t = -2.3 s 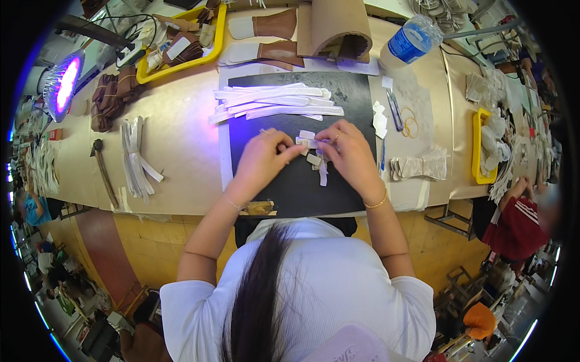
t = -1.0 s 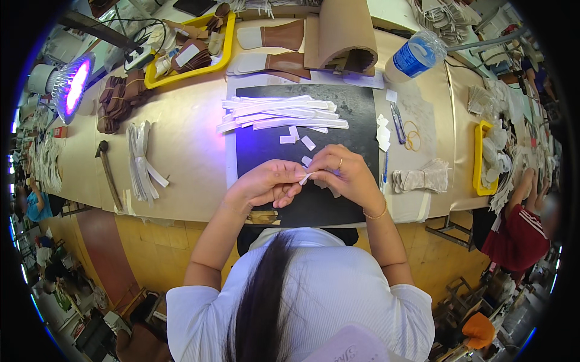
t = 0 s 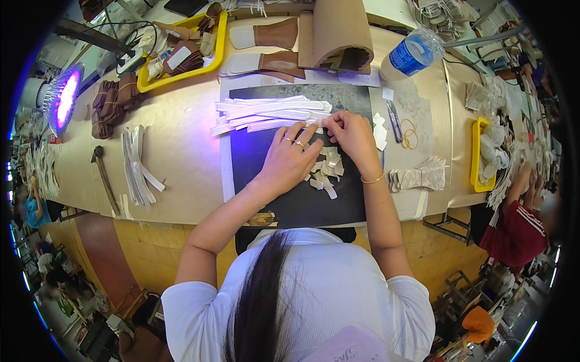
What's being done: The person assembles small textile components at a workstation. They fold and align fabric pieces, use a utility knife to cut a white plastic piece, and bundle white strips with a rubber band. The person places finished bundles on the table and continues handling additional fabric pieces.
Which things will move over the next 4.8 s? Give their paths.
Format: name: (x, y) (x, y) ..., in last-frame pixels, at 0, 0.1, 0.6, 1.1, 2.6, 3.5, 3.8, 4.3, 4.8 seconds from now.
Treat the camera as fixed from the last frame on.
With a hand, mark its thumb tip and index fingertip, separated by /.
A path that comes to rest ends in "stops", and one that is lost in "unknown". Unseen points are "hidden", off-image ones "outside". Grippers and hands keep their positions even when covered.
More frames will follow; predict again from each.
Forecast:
long white fabric strip: hidden hidden (281, 122) (277, 121) (259, 196) stops
long white fabric strip: hidden hidden hidden hidden (272, 109) (262, 183) (257, 184) stops
left hand: (315, 154)/(319, 143) (315, 154)/(319, 143) (306, 135)/(306, 124) (295, 128)/(291, 122) (277, 108)/(272, 96) (261, 182)/(262, 177) (260, 184)/(257, 177) (265, 208)/(265, 199) (275, 206)/(273, 188)
right hand: (326, 120)/(329, 124) (324, 121)/(330, 124) (347, 123)/(354, 119) (313, 143)/(313, 137) (297, 136)/(303, 133) (325, 151)/(333, 148) (293, 182)/(292, 176) (283, 185)/(283, 171) (284, 180)/(283, 169)

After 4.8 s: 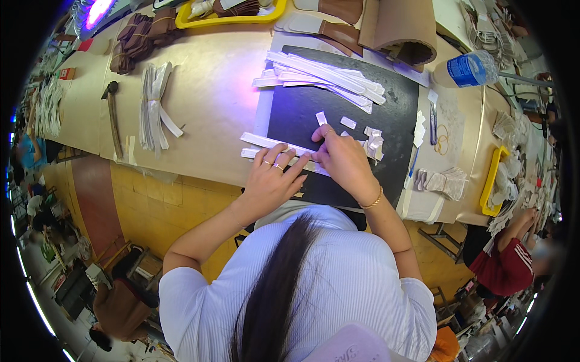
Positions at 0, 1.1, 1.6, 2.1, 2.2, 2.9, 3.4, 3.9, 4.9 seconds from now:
left hand: (302, 177)/(306, 157) (296, 157)/(299, 149) (313, 98)/(315, 88) (323, 93)/(327, 80) (323, 92)/(328, 80) (318, 99)/(335, 81) (324, 78)/(326, 69) (326, 79)/(326, 77) (340, 135)/(342, 125)
right hand: (318, 151)/(320, 139) (314, 160)/(319, 156) (351, 86)/(357, 85) (343, 80)/(349, 81) (343, 80)/(350, 80) (345, 81)/(355, 80) (336, 82)/(350, 74) (369, 106)/(372, 103) (357, 134)/(364, 131)

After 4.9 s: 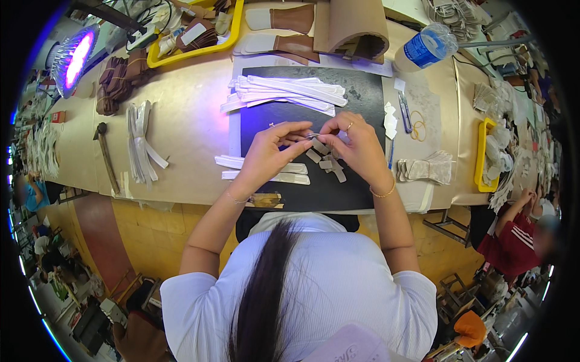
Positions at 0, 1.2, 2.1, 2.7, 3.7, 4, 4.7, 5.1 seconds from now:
small white adhesive patch: (313, 136) (359, 128) (324, 96) (326, 96) hidden hidden hidden hidden
small white adhesive patch: hidden hidden hidden hidden (326, 117) (335, 127) (343, 144) (364, 157)
left hand: (307, 143)/(307, 132) (302, 131)/(303, 131) (316, 123)/(314, 116) (316, 124)/(315, 120) (313, 110)/(328, 116) (320, 117)/(336, 123) (322, 114)/(333, 126) (308, 104)/(320, 116)
right hand: (322, 139)/(328, 134) (358, 125)/(358, 120) (327, 94)/(331, 93) (327, 94)/(338, 91) (332, 122)/(332, 108) (335, 127)/(337, 112) (340, 152)/(343, 151) (357, 166)/(367, 166)

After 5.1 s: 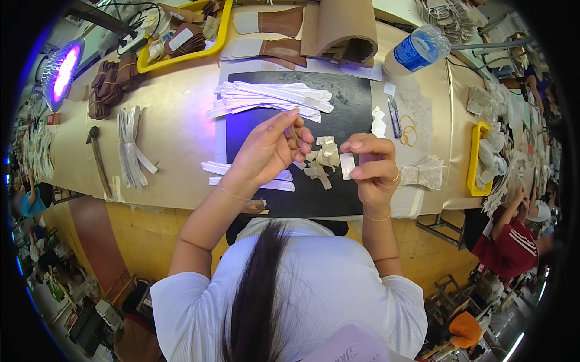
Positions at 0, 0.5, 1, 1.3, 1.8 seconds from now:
small white adhesive patch: (347, 166) (334, 154) (329, 144) (328, 145) (315, 152)
left hand: (291, 111)/(303, 124) (326, 157)/(329, 147) (315, 157)/(332, 139) (315, 157)/(330, 140) (304, 140)/(307, 140)
right hand: (340, 175)/(349, 175) (332, 167)/(339, 163) (330, 154)/(339, 150) (333, 154)/(337, 151) (336, 177)/(341, 173)

